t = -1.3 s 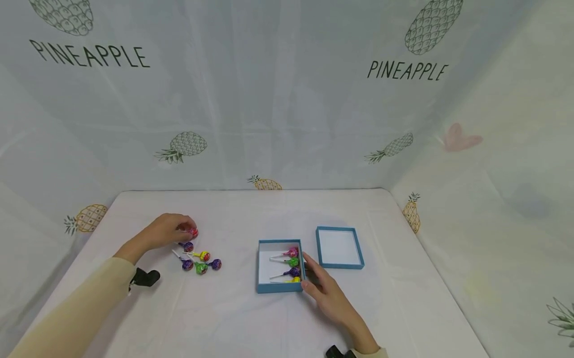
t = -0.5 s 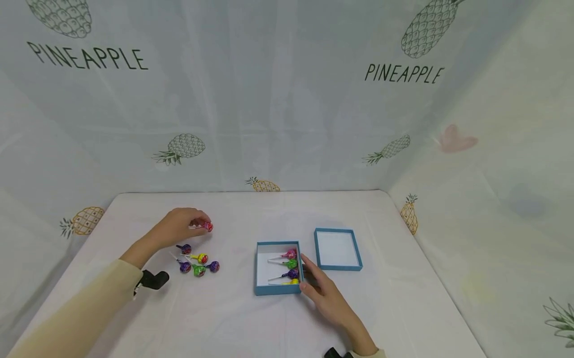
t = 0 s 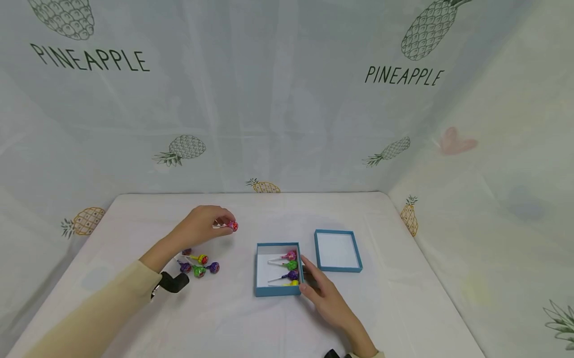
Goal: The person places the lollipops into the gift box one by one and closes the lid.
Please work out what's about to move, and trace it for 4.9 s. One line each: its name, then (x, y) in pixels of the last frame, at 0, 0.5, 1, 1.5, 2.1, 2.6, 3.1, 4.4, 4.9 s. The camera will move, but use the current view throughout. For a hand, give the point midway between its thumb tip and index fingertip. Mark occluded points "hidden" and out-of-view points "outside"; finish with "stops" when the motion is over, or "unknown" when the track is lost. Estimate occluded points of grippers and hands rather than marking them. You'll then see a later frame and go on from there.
pink lollipop: (232, 226) (262, 234) (287, 242) (290, 251) (288, 255) (285, 256) (285, 257) (282, 261) (282, 261)
left hand: (232, 231) (263, 241) (289, 250) (293, 257) (290, 260) (290, 260) (289, 262) (238, 233) (204, 251)

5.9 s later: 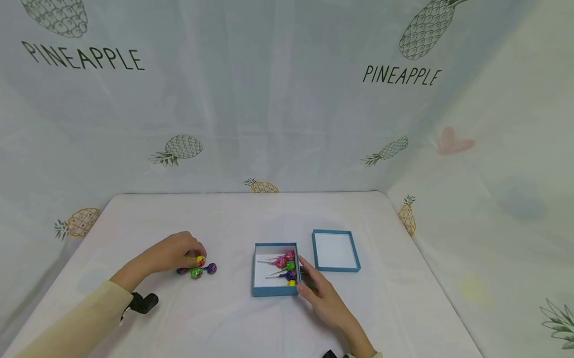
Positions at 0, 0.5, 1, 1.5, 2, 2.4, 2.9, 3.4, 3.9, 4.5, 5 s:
yellow lollipop: (200, 261) (205, 252) (213, 244) (233, 241) (257, 240) (278, 246) (286, 260) (282, 266) (282, 268) (280, 270) (279, 273)
left hand: (199, 266) (204, 258) (212, 251) (232, 247) (258, 247) (281, 253) (288, 266) (287, 272) (286, 275) (285, 277) (281, 265)

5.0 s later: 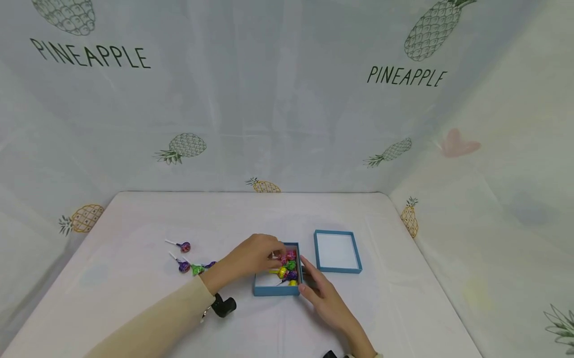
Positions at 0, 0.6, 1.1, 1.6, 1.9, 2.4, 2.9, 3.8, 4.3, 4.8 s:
purple lollipop: (211, 265) (211, 265) (211, 265) (212, 266) (213, 266) (220, 254) (250, 247) (290, 269) (288, 276) (286, 278)
left hand: (283, 265) (228, 246) (213, 261) (211, 273) (212, 273) (219, 260) (251, 254) (291, 274) (289, 283) (286, 286)

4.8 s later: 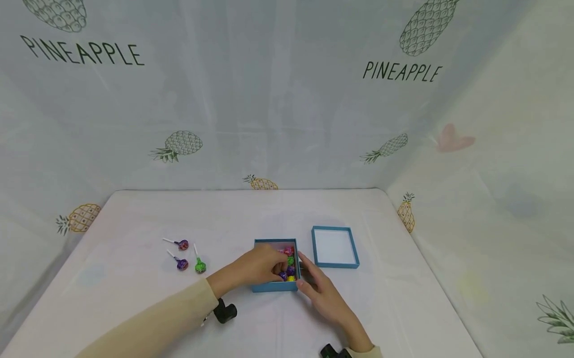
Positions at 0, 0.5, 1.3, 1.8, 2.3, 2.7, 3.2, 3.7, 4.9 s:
purple lollipop: (182, 245) (182, 245) (182, 245) (182, 245) (182, 245) (183, 244) (189, 230) (228, 226) (283, 248)
left hand: (284, 282) (283, 283) (254, 245) (191, 236) (181, 247) (181, 250) (186, 237) (229, 232) (285, 255)

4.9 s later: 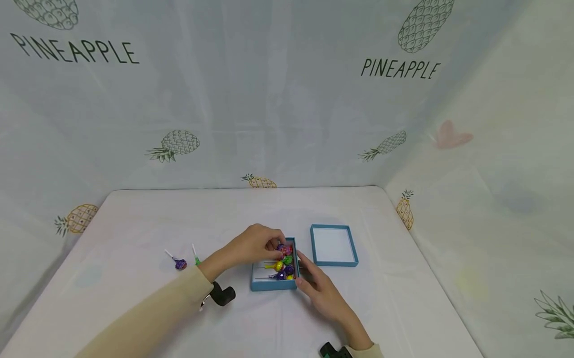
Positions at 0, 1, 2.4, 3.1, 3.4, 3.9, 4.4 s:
green lollipop: (197, 262) (197, 262) (197, 262) (198, 266) (198, 264) (202, 255) (220, 239)
left hand: (284, 254) (280, 262) (215, 238) (198, 271) (198, 272) (203, 264) (220, 247)

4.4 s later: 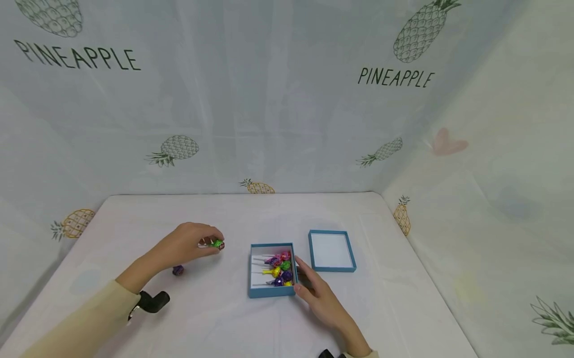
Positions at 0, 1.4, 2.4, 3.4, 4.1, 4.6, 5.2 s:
green lollipop: (218, 244) (277, 256) (276, 269) stops
left hand: (218, 252) (280, 262) (280, 277) (277, 280) (266, 262) (220, 244) (183, 269)

